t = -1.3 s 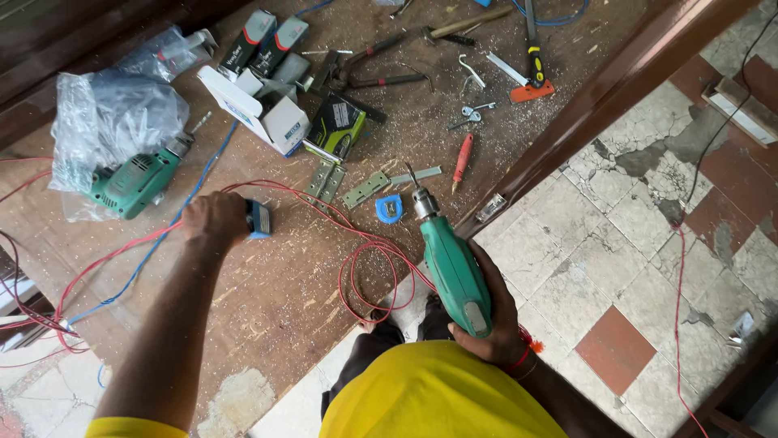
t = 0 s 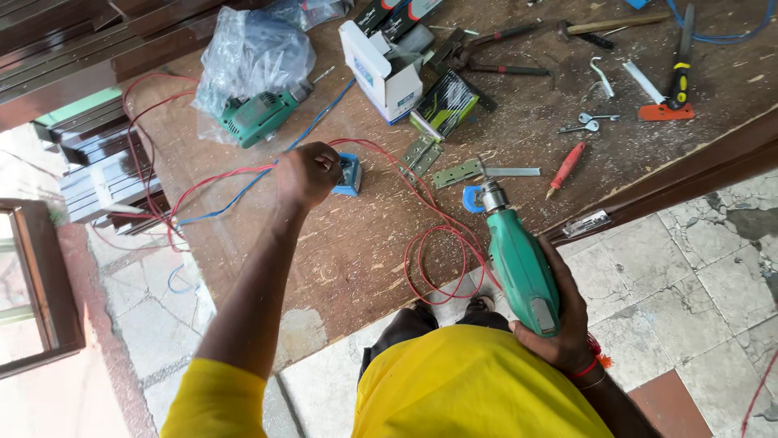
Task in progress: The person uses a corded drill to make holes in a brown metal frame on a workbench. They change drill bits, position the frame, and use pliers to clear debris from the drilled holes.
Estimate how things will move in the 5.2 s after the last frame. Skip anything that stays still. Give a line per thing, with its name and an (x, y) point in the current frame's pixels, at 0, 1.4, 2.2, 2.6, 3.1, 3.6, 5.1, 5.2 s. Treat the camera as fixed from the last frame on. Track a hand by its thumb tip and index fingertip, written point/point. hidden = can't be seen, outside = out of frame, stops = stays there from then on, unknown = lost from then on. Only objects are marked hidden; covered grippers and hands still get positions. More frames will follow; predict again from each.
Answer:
green corded drill with red cable: (520, 265) (566, 317) (683, 380) (655, 300) (627, 292) (609, 311) (404, 229) (400, 231)
red-handled pointed tool: (565, 168) (565, 168) (565, 168) (565, 168) (565, 168) (565, 168) (631, 152) (665, 176)
left hand: (336, 166)/(335, 162) (478, 188)/(489, 193) (576, 270)/(557, 252) (568, 222)/(536, 214) (570, 205)/(542, 199) (541, 255)/(528, 231) (421, 186)/(378, 168) (419, 182)/(381, 159)
right hand: (519, 322)/(546, 241) (578, 381)/(589, 291) (710, 432)/(712, 357) (654, 319)/(656, 264) (624, 288)/(616, 247) (607, 295)/(591, 264) (626, 137)/(640, 136) (661, 160)/(676, 158)

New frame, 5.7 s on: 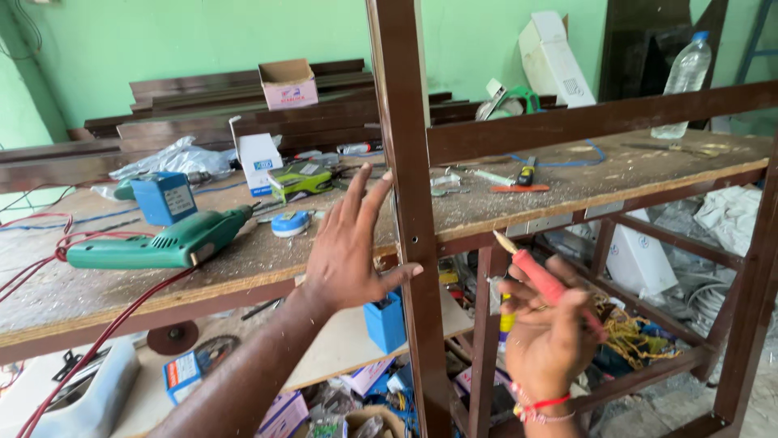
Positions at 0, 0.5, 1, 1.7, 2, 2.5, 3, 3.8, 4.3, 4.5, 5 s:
red-handled pointed tool: (547, 283) (474, 307) (458, 301) (507, 260) (477, 307) (475, 287) (469, 296) (463, 297) stops
left hand: (415, 262)/(377, 171) (398, 213)/(394, 213) (412, 219)/(406, 224) (415, 220)/(395, 237) (411, 222)/(390, 238) (396, 205)/(394, 224) (402, 213)/(393, 232) stops
right hand: (568, 294)/(557, 273) (431, 274)/(441, 267) (423, 266)/(432, 256) (464, 237)/(475, 227) (432, 279)/(443, 272) (429, 260)/(442, 254) (424, 262)/(436, 260) stops

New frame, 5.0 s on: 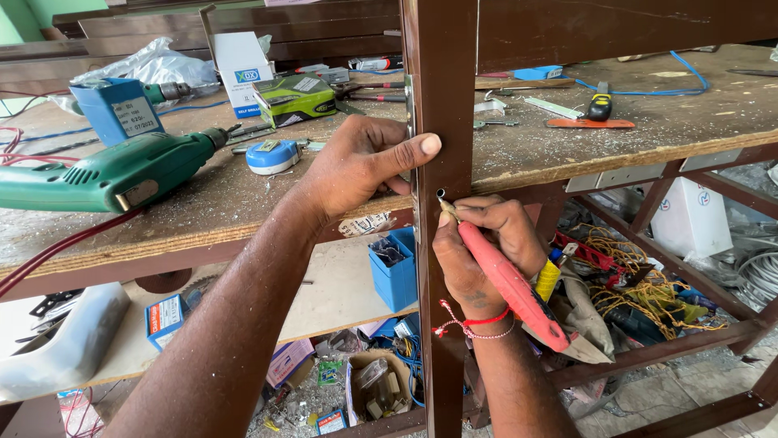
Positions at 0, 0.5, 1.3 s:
right hand: (447, 215)/(467, 216) (444, 215)/(463, 215) (450, 228)/(469, 233)

